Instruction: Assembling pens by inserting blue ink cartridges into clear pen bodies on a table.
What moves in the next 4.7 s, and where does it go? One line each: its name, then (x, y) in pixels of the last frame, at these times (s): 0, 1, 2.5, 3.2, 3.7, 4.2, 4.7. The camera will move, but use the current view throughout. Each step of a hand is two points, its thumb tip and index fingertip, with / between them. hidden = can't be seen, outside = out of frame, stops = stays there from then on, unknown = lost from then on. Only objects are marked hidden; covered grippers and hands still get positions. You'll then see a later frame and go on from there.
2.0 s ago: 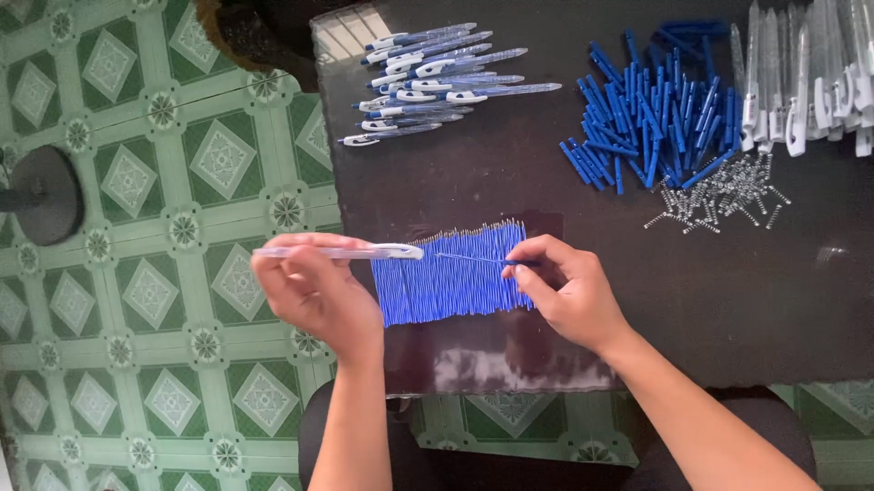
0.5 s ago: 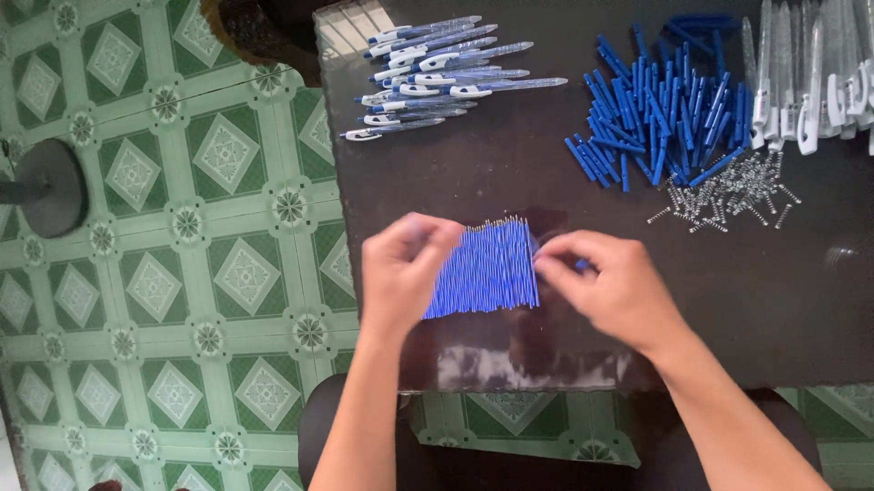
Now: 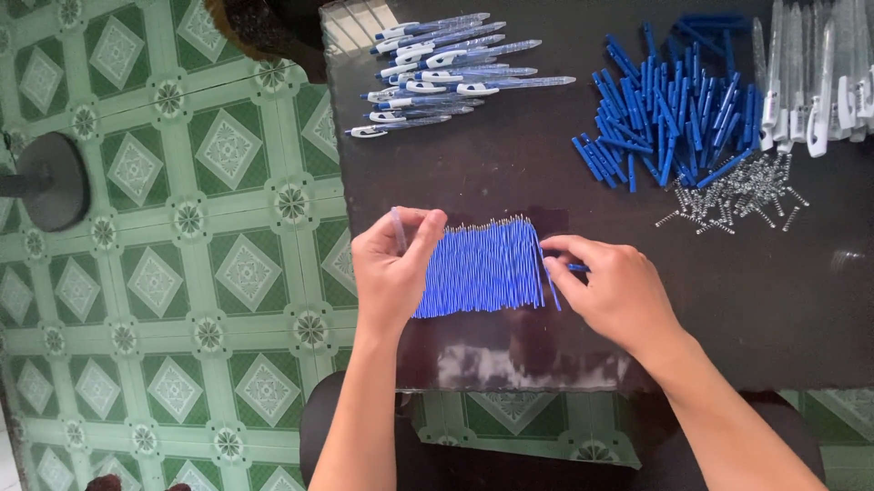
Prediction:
clear pen barrel with white clip: (399, 232) (496, 265) (504, 268) (491, 260) (508, 287) (511, 282) (492, 290)
short blue plastic plunger tube: (575, 267) (571, 265) (568, 264) (568, 265) (568, 272) (566, 270) (530, 291)
left hand: (440, 216)/(442, 228) (512, 278)/(505, 275) (517, 284)/(508, 278) (510, 274)/(502, 272) (525, 310)/(515, 302) (526, 302)/(519, 295) (522, 297)/(520, 289)
right hand: (547, 263)/(548, 251) (544, 258)/(546, 247) (538, 264)/(545, 259) (542, 265)/(546, 262) (541, 278)/(545, 267) (542, 269)/(543, 257) (543, 299)/(531, 290)

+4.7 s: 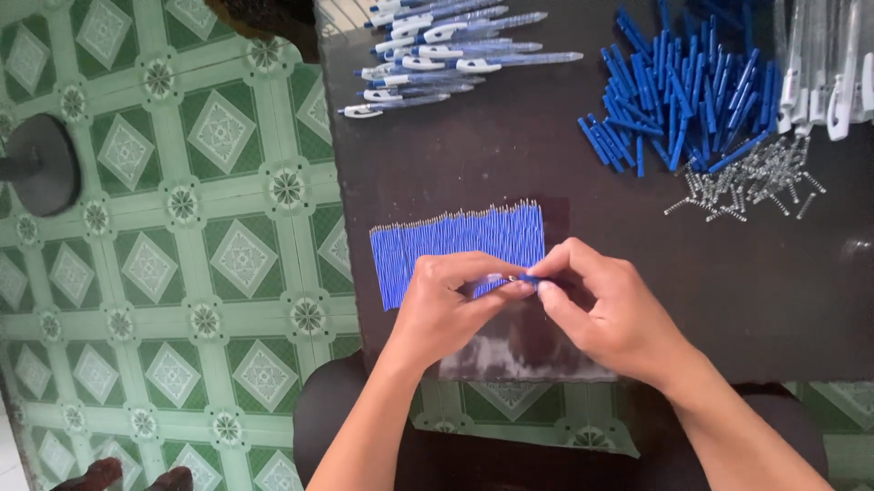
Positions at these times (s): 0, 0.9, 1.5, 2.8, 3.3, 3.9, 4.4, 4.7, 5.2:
clear pen barrel with white clip: (496, 278) (546, 364) (572, 406) stops
short blue plastic plunger tube: (535, 280) (575, 257) (573, 255) (560, 254) (557, 252) (552, 253) (548, 254) stops
left hand: (528, 286)/(525, 278) (516, 326)/(521, 332) (610, 452)/(597, 440) (607, 450)/(594, 437) stops
right hand: (549, 288)/(537, 278) (598, 266)/(594, 262) (595, 262)/(590, 256) (581, 261)/(577, 256) (578, 259)/(574, 253) (573, 260)/(571, 252) (570, 260)/(567, 252) stops

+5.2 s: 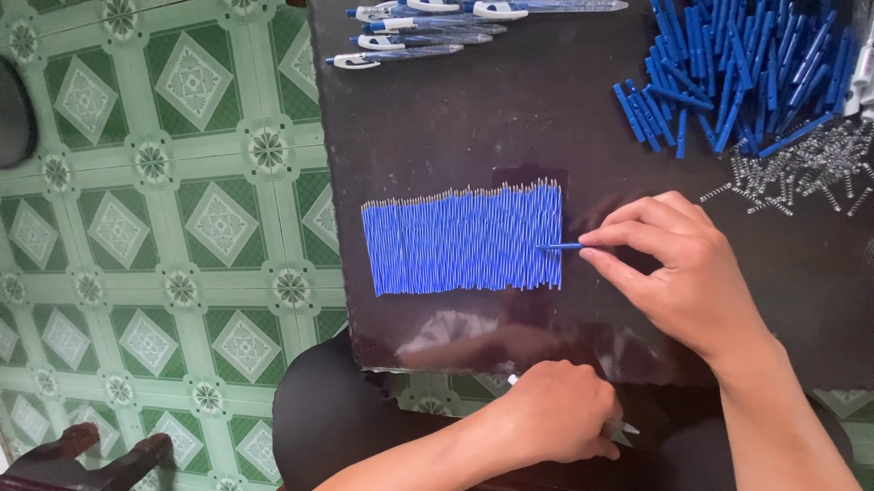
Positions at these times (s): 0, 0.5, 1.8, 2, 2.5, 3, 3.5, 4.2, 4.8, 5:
clear pen barrel with white clip: (574, 406) (573, 407) (574, 407) (575, 407) (575, 407) (575, 407) (477, 238) (461, 226) (489, 236) (489, 237)
short blue plastic plunger tube: (561, 247) (557, 247) (548, 251) (547, 249) (545, 252) (539, 255) (568, 226) hidden hidden hidden
left hand: (611, 454)/(596, 431) (610, 454)/(597, 430) (612, 454)/(601, 427) (612, 456)/(601, 428) (613, 457)/(601, 429) (613, 456)/(601, 431) (518, 245)/(523, 241) (519, 229)/(499, 220) (540, 267)/(527, 250) (550, 260)/(534, 246)
right hand: (586, 254)/(584, 245) (582, 255)/(579, 247) (571, 257)/(570, 251) (573, 257)/(569, 249) (567, 259)/(566, 252) (562, 262)/(561, 253) (588, 243)/(601, 240) (643, 158)/(674, 141) (534, 272)/(535, 257) (542, 268)/(543, 263)

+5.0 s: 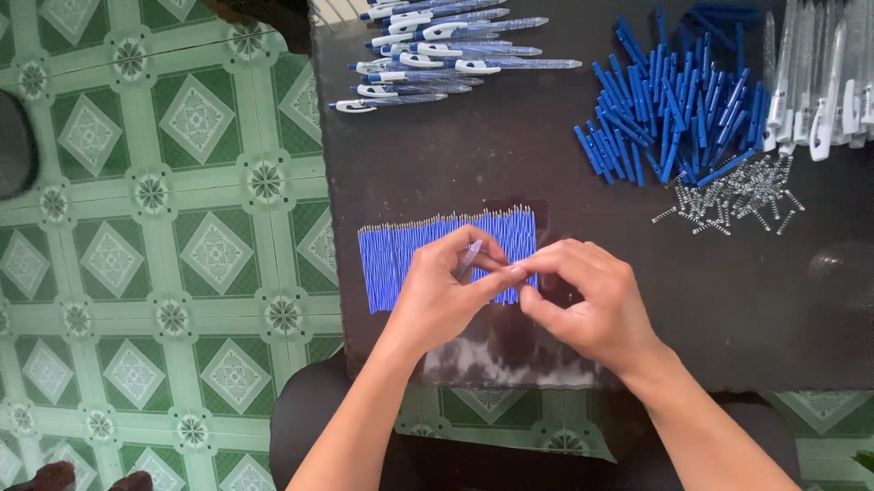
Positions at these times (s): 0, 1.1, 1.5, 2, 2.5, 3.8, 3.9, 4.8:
clear pen barrel with white clip: (470, 255) (612, 192) (611, 233) (572, 270) (613, 208) (591, 204) (590, 204) (513, 190)
left hand: (521, 274)/(508, 262) (491, 246)/(486, 210) (523, 315)/(523, 236) (521, 313)/(516, 212) (540, 321)/(529, 213) (542, 308)/(522, 204) (542, 308)/(522, 205) (539, 378)/(551, 368)
right hand: (515, 281)/(515, 276) (661, 197)/(653, 190) (640, 199)/(634, 195) (586, 243)/(584, 246) (654, 193)/(652, 196) (622, 200)/(623, 198) (621, 199)/(622, 200) (557, 187)/(559, 185)

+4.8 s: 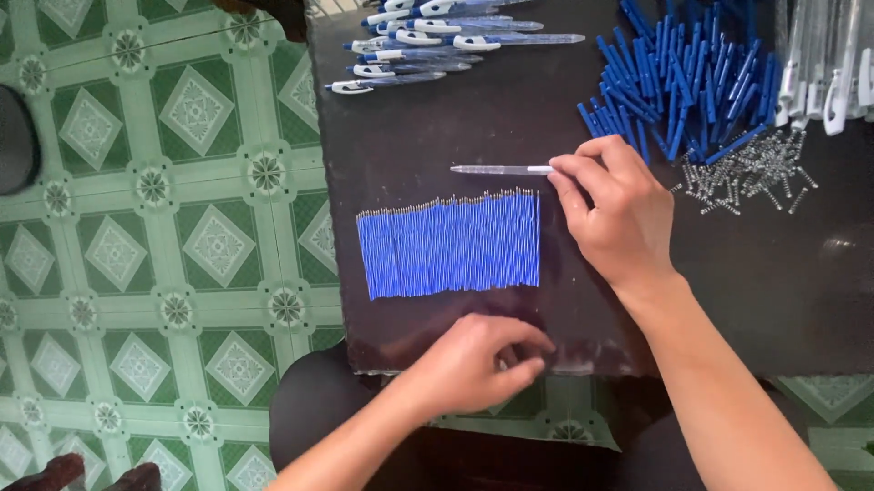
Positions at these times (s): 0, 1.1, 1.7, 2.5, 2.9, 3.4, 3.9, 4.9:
clear pen barrel with white clip: (511, 170) (495, 191) (494, 192) (495, 181) (509, 163) (523, 149) (500, 173) (491, 189)
assembled clear pen with white clip and blue button: (518, 41) (518, 41) (518, 41) (518, 41) (518, 41) (512, 43) (490, 295) (475, 293)
left hand: (538, 363)/(550, 352) (541, 327)/(555, 304) (539, 326)/(553, 303) (549, 351)/(558, 331) (456, 63)/(461, 52) (455, 30)/(461, 38) (457, 302)/(461, 302) (452, 301)/(451, 300)
right hand: (556, 167)/(558, 165) (543, 181)/(543, 184) (541, 185)/(541, 185) (549, 179)/(544, 177) (561, 172)/(559, 169) (580, 165)/(576, 159) (546, 169)/(542, 167) (534, 184)/(534, 184)

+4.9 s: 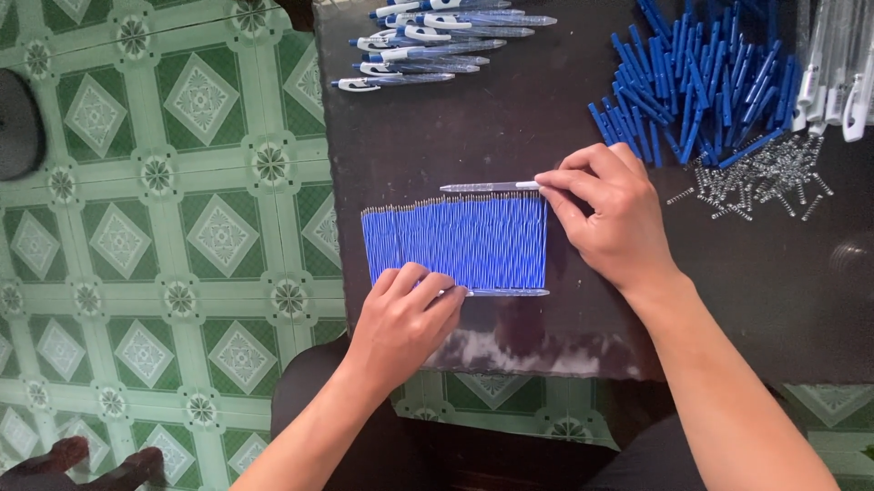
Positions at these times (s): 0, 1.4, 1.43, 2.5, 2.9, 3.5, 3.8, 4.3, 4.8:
clear pen barrel with white clip: (500, 187) (495, 198) (495, 197) (582, 200) (569, 225) (570, 257) (566, 258) (568, 244) (572, 240)
right hand: (544, 183)/(544, 183) (542, 197)/(539, 197) (543, 195)/(542, 195) (574, 219)/(576, 215) (561, 228)/(570, 226) (571, 271)/(568, 256) (564, 274)/(563, 257) (560, 247)/(561, 239) (565, 247)/(562, 238)

